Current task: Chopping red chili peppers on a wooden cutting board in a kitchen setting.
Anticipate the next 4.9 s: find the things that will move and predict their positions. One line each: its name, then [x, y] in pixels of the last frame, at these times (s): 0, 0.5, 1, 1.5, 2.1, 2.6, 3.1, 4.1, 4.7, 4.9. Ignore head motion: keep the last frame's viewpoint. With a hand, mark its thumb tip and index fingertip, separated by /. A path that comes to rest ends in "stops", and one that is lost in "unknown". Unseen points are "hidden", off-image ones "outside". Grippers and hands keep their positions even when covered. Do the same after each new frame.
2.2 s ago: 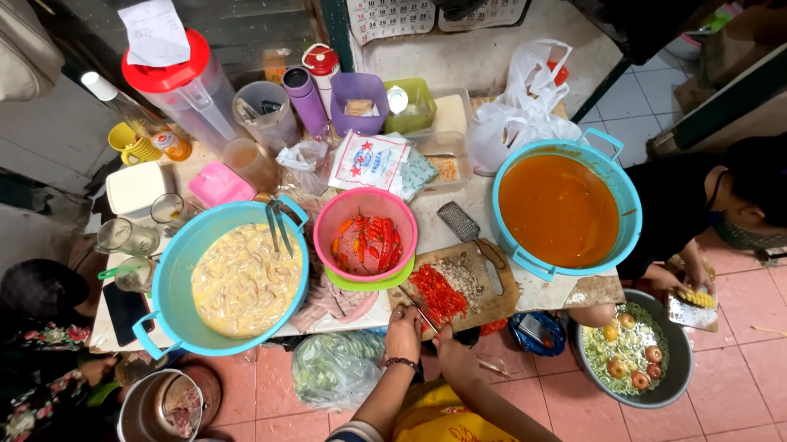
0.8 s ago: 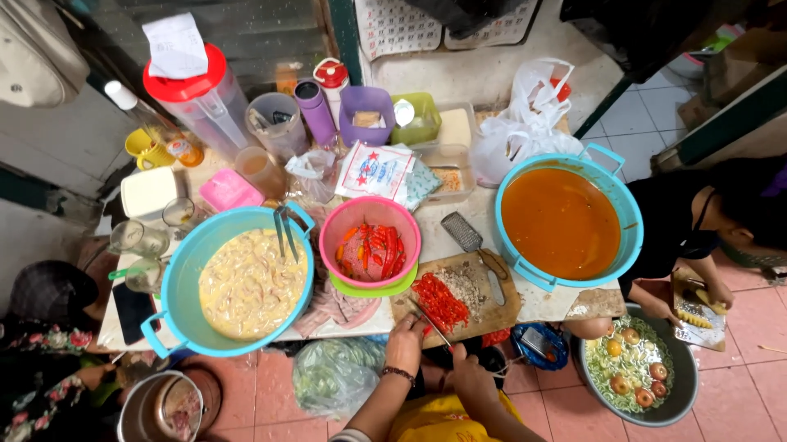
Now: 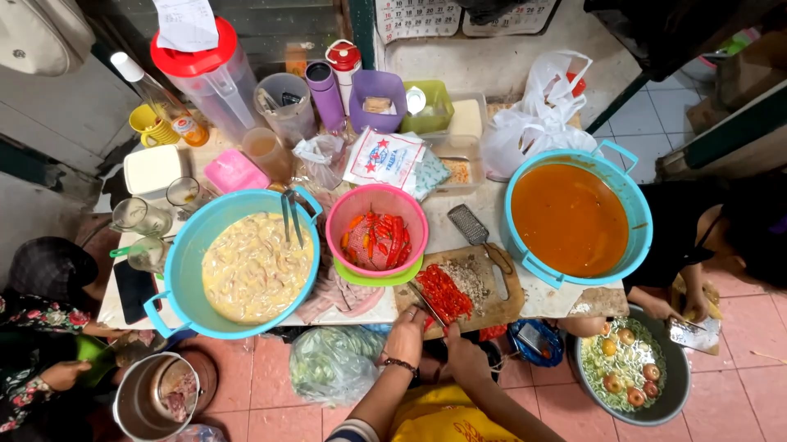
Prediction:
kitchen knife: [429, 308] [430, 309] [427, 311] [426, 314] [427, 324] [425, 321] [434, 303] [428, 303] [436, 310] [438, 315]
right hand: [451, 347]/[455, 336] [450, 344]/[457, 337] [446, 346]/[454, 338] [445, 350]/[456, 338] [447, 364]/[457, 354] [444, 357]/[453, 350] [453, 323]/[465, 317] [444, 331]/[455, 328] [455, 343]/[467, 329] [460, 349]/[465, 342]

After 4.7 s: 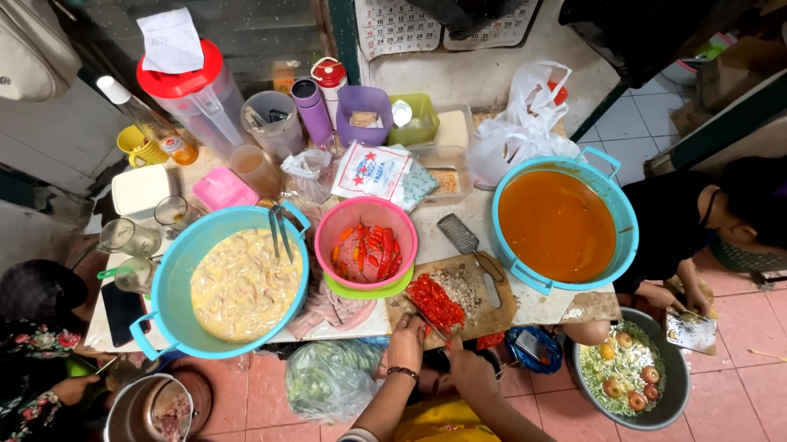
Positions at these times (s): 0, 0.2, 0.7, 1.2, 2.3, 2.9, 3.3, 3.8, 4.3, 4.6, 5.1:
right hand: [449, 355]/[460, 340] [454, 361]/[459, 353] [447, 356]/[458, 343] [441, 347]/[453, 339] [442, 351]/[454, 340] [447, 365]/[458, 361] [445, 360]/[456, 352] [447, 363]/[458, 357] [449, 369]/[463, 364] [437, 349]/[448, 345] [439, 350]/[452, 343]

